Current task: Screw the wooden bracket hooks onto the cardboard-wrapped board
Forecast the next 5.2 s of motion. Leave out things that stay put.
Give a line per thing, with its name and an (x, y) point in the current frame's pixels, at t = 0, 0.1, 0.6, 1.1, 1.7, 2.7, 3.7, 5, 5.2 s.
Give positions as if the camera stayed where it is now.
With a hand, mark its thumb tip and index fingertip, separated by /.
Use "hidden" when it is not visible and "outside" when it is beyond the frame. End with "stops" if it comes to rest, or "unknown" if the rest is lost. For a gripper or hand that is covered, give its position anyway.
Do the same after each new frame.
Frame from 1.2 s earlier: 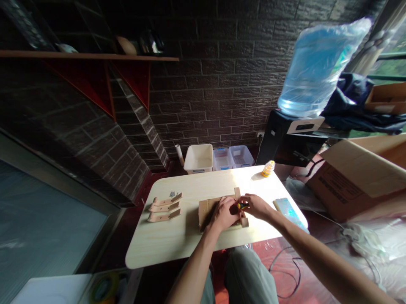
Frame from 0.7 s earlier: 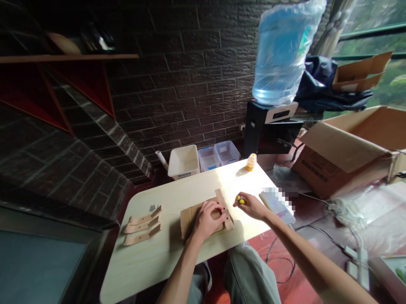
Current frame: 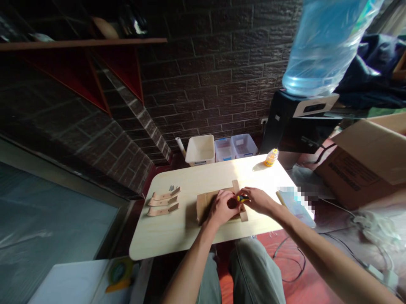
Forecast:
yellow and black screwdriver: (242, 198) (240, 199) (238, 206) (238, 204) (247, 199) (244, 179) stops
left hand: (239, 206)/(239, 202) (239, 207)/(238, 202) (236, 211)/(235, 204) (233, 204)/(234, 202) (235, 200)/(237, 199) (239, 196)/(242, 193) stops
right hand: (244, 201)/(238, 198) (242, 201)/(237, 199) (242, 206)/(236, 204) (242, 204)/(233, 202) (248, 203)/(240, 198) (237, 181)/(243, 187) (237, 186)/(244, 188) stops

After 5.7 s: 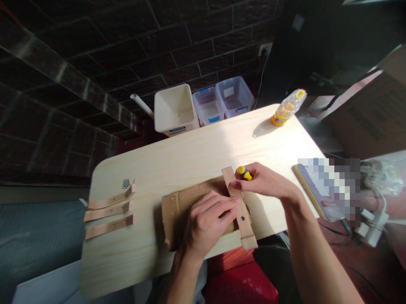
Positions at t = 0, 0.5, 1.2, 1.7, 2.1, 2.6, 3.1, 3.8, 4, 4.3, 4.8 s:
yellow and black screwdriver: (245, 174) (245, 173) (245, 174) (245, 174) (245, 174) (245, 175) (253, 157) (267, 214) (260, 218) (252, 228) (246, 233)
wooden bracket hook: (239, 208) (239, 207) (239, 208) (239, 208) (238, 208) (239, 208) (239, 208) (237, 213) (237, 214) (235, 216) (235, 217)
small metal screw: hidden hidden (237, 203) (238, 202) (238, 202) (237, 202) (237, 202) (236, 208) (237, 208) (236, 211) (235, 212)
left hand: (235, 208)/(241, 207) (237, 206)/(241, 208) (234, 206)/(241, 202) (234, 205)/(239, 204) (234, 204)/(239, 203) (234, 204)/(238, 204) (233, 205)/(238, 205) (233, 211)/(236, 210) (232, 212)/(235, 212) (231, 215)/(233, 215) (229, 216)/(232, 217)
right hand: (234, 186)/(249, 186) (234, 186)/(248, 186) (233, 186)/(247, 187) (233, 186)/(248, 187) (233, 187)/(249, 188) (233, 187)/(250, 186) (245, 162)/(243, 171) (259, 228)/(260, 213) (252, 237)/(255, 219) (245, 249)/(250, 231) (237, 246)/(239, 235)

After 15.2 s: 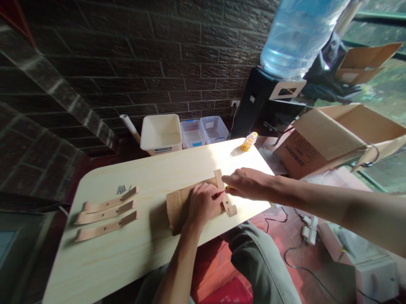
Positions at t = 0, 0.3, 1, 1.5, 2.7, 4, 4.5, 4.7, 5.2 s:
yellow and black screwdriver: (228, 187) (229, 187) (227, 189) hidden (227, 187) (229, 187) (228, 189) (228, 190) (230, 207)
wooden bracket hook: (225, 194) (225, 194) (226, 194) (225, 194) (225, 194) (225, 194) (225, 195) (225, 197) (227, 212)
cardboard-wrapped board: (196, 206) (196, 206) (196, 206) (196, 206) (196, 206) (196, 206) (196, 206) (196, 209) (195, 222)
left hand: (223, 194)/(225, 195) (223, 194)/(224, 195) (222, 194)/(223, 197) (222, 194)/(221, 198) (223, 194)/(224, 196) (223, 194)/(224, 195) (223, 199)/(221, 195) (222, 202)/(220, 195) (226, 221)/(223, 210)
right hand: (231, 191)/(229, 187) (232, 192)/(228, 184) (230, 191)/(230, 190) (227, 191)/(230, 192) (229, 191)/(229, 189) (231, 192)/(228, 184) (232, 193)/(227, 188) (232, 194)/(228, 188) (234, 208)/(226, 202)

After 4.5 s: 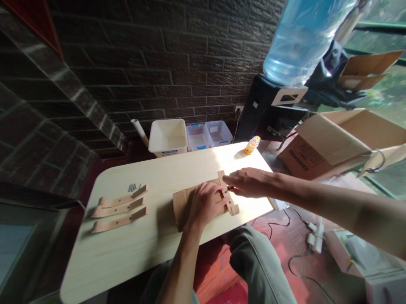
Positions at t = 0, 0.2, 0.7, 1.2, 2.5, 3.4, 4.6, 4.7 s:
yellow and black screwdriver: (231, 187) (231, 189) (232, 204) (219, 235) (221, 239) hidden (218, 242) (219, 241)
wooden bracket hook: (228, 193) (228, 196) (230, 209) (219, 248) (217, 245) stops
cardboard-wrapped board: (201, 204) (200, 206) (200, 218) (185, 254) stops
left hand: (226, 198)/(225, 193) (225, 200)/(223, 193) (228, 217)/(226, 206) (215, 251)/(214, 237) (212, 252)/(211, 234) (211, 255)/(209, 231) (211, 251)/(209, 231) (210, 250)/(208, 229)
right hand: (234, 191)/(230, 187) (235, 192)/(231, 187) (236, 205)/(229, 199) (222, 235)/(214, 228) (223, 242)/(219, 230) unknown

